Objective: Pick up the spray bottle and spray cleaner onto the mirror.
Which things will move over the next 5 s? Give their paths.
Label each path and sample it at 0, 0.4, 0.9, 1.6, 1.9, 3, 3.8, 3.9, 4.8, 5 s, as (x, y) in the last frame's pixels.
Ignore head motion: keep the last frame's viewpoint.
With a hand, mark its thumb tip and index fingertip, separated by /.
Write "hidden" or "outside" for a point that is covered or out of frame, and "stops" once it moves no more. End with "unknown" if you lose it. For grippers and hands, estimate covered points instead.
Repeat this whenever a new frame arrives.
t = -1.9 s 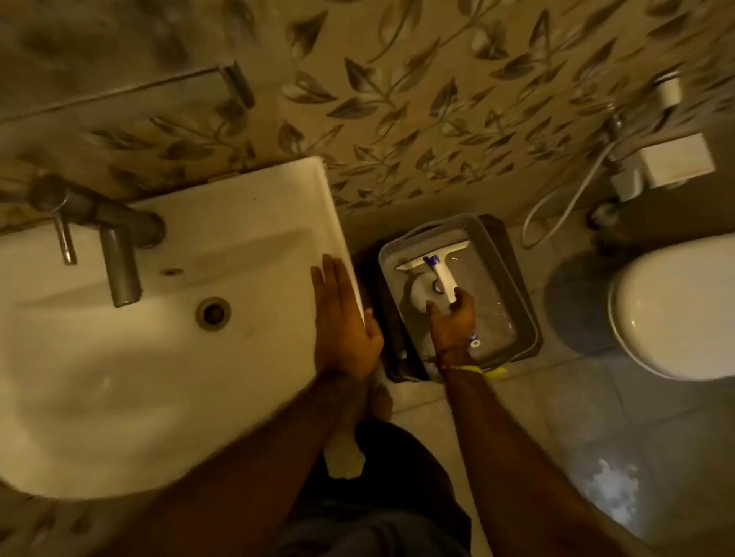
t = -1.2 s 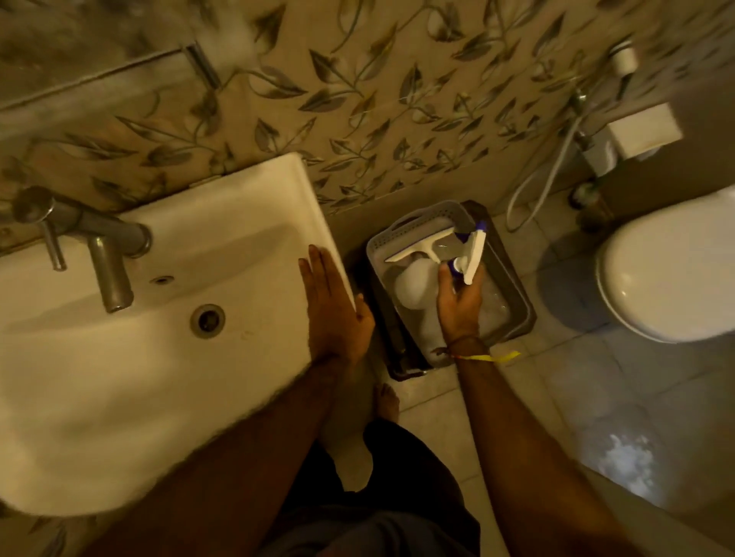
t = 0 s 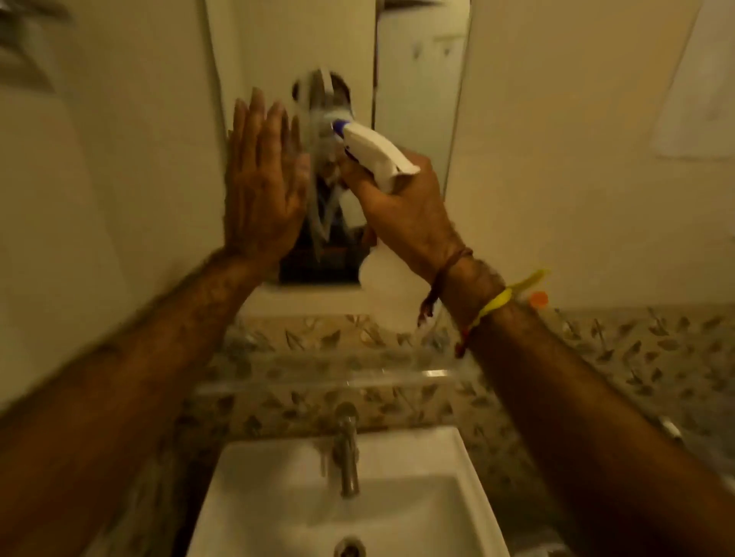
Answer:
white spray bottle with blue nozzle: (388, 227) (387, 100) (359, 88) (424, 80) (345, 110) (362, 153) (338, 218) (340, 228) (379, 215) (383, 170)
left hand: (302, 156)/(275, 110) (243, 79)/(203, 28) (247, 79)/(206, 28) (251, 90)/(202, 35) (247, 91)/(200, 39) (245, 96)/(206, 48) (242, 98)/(206, 48) (243, 98)/(207, 48) (259, 136)/(214, 94) (257, 96)/(197, 46)
right hand: (351, 166)/(355, 146) outside/(334, 14) outside outside (281, 1)/(292, 11) (305, 55)/(315, 62) (282, 163)/(292, 152) (286, 176)/(295, 168) (326, 180)/(331, 172) (329, 106)/(342, 119)

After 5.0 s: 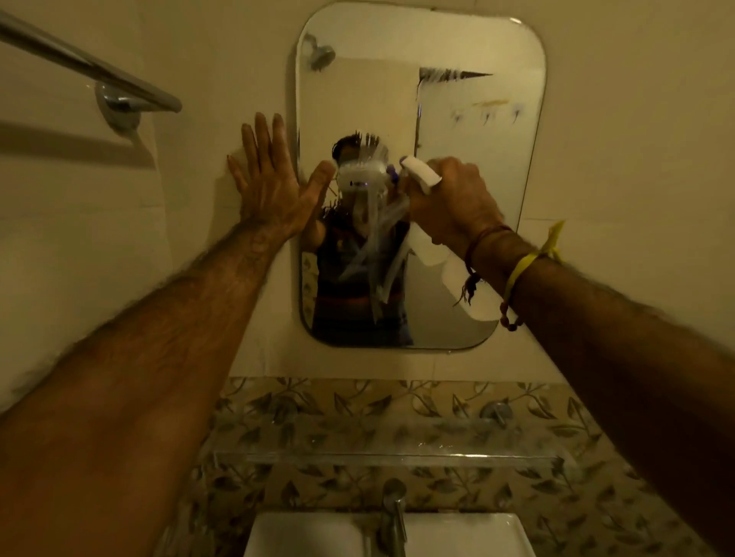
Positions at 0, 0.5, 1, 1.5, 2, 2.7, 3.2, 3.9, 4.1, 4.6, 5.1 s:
white spray bottle with blue nozzle: (454, 235) (513, 205) (503, 259) (407, 296) (382, 348) (442, 312) (481, 250) (473, 361) (423, 369) (438, 403) (513, 413)
left hand: (329, 165)/(278, 121) (339, 167)/(285, 117) (315, 198)/(285, 158) (293, 212)/(276, 174) (297, 227)/(275, 188) (299, 224)/(275, 185) (307, 220)/(272, 184) (309, 222)/(276, 187) (307, 239)/(276, 204) (314, 244)/(276, 207) (323, 258)/(289, 228)
right hand: (403, 175)/(412, 186) (497, 117)/(501, 124) (473, 175)/(477, 187) (365, 225)/(370, 222) (340, 301)/(347, 307) (404, 262)/(404, 262) (451, 169)/(458, 173) (443, 291)/(448, 303) (391, 305)/(393, 309) (401, 336)/(408, 342) (487, 333)/(490, 344)

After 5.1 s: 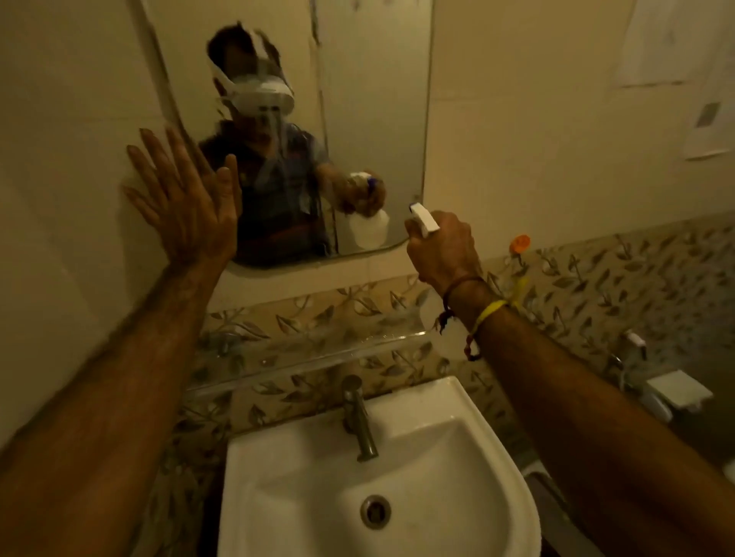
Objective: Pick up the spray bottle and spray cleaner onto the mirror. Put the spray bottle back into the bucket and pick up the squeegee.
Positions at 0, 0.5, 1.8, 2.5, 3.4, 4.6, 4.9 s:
white spray bottle with blue nozzle: (440, 287) (544, 364) (550, 470) (554, 471) (550, 482) hidden hidden
white squeegee with blue patterned handle: hidden (555, 484) (555, 484) (555, 484) (564, 467) (527, 331) (481, 260)
left hand: (220, 166)/(167, 137) (459, 361)/(444, 326) (530, 492)/(502, 446) (529, 493)/(507, 456) (531, 488)/(514, 457) (460, 397)/(443, 354) (396, 331)/(374, 286)
right hand: (408, 219)/(413, 231) (531, 297)/(537, 304) (545, 462)/(549, 459) (577, 477)/(577, 468) (575, 476)/(576, 477) (530, 345)/(540, 340) (475, 279)/(485, 264)

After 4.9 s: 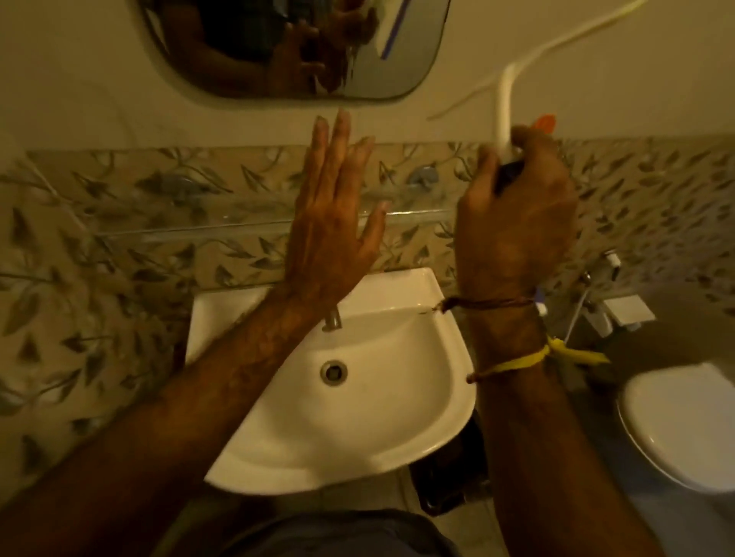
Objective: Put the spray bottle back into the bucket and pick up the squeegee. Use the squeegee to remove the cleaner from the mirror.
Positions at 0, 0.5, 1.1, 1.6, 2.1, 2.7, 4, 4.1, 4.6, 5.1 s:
white squeegee with blue patterned handle: (503, 121) outside hidden outside outside outside outside outside outside outside
left hand: (380, 199)/(361, 136) outside outside outside outside outside outside outside outside outside
right hand: (493, 137)/(509, 122) outside unknown

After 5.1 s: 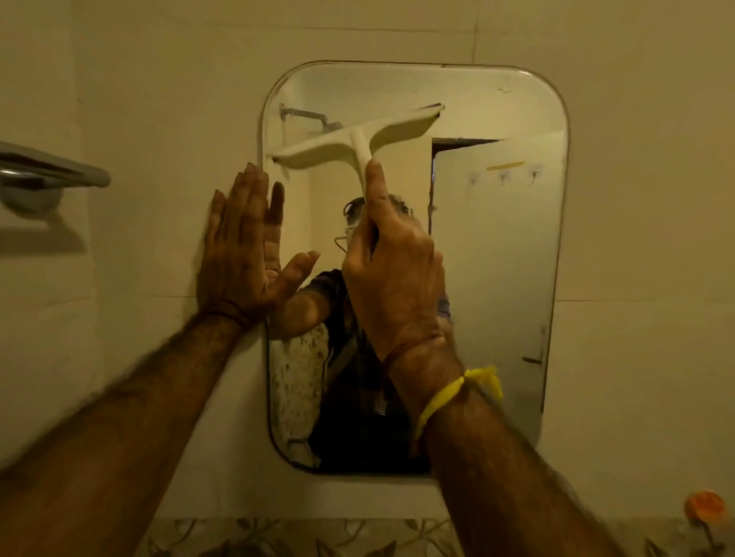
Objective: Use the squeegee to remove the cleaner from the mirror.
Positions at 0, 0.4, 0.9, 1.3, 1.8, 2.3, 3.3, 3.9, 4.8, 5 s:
white squeegee with blue patterned handle: (365, 161) (316, 154) (396, 193) (431, 241) (465, 240) (472, 232) (329, 229) (393, 334) (465, 367) (517, 313)
left hand: (310, 247)/(255, 176) (304, 240)/(246, 174) (302, 243)/(260, 177) (316, 278)/(274, 209) (317, 280)/(274, 209) (317, 281)/(273, 210) (290, 267)/(241, 210) (312, 308)/(274, 247) (320, 319)/(279, 258) (319, 315)/(276, 256)
right hand: (365, 217)/(383, 152) (326, 200)/(335, 140) (389, 240)/(420, 190) (416, 289)/(451, 239) (442, 293)/(484, 247) (446, 274)/(493, 234) (333, 290)/(347, 241) (388, 399)/(406, 353) (448, 413)/(485, 373) (500, 343)/(540, 313)

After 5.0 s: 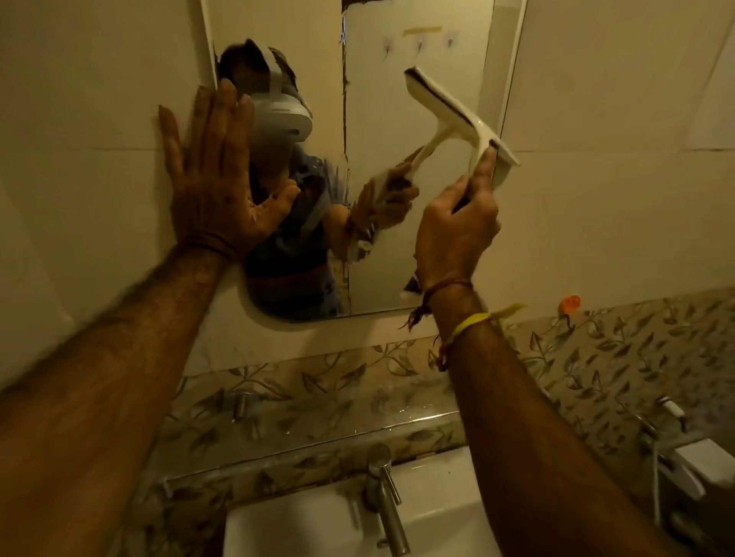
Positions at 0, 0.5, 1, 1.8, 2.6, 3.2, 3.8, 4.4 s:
white squeegee with blue patterned handle: (479, 154) (429, 168) (318, 146) (440, 137) (477, 253) (466, 253) (387, 319) (372, 202)
left hand: (286, 172)/(229, 98) (284, 174)/(232, 99) (271, 159)/(207, 90) (288, 173)/(239, 100) (303, 216)/(250, 152) (301, 219)/(253, 154) (296, 222)/(259, 156) (256, 198)/(217, 140)
right hand: (464, 182)/(497, 153) (411, 207)/(447, 171) (322, 204)/(335, 151) (435, 182)/(461, 137) (466, 279)/(488, 244) (454, 278)/(478, 256) (380, 332)/(399, 309) (358, 246)/(389, 201)

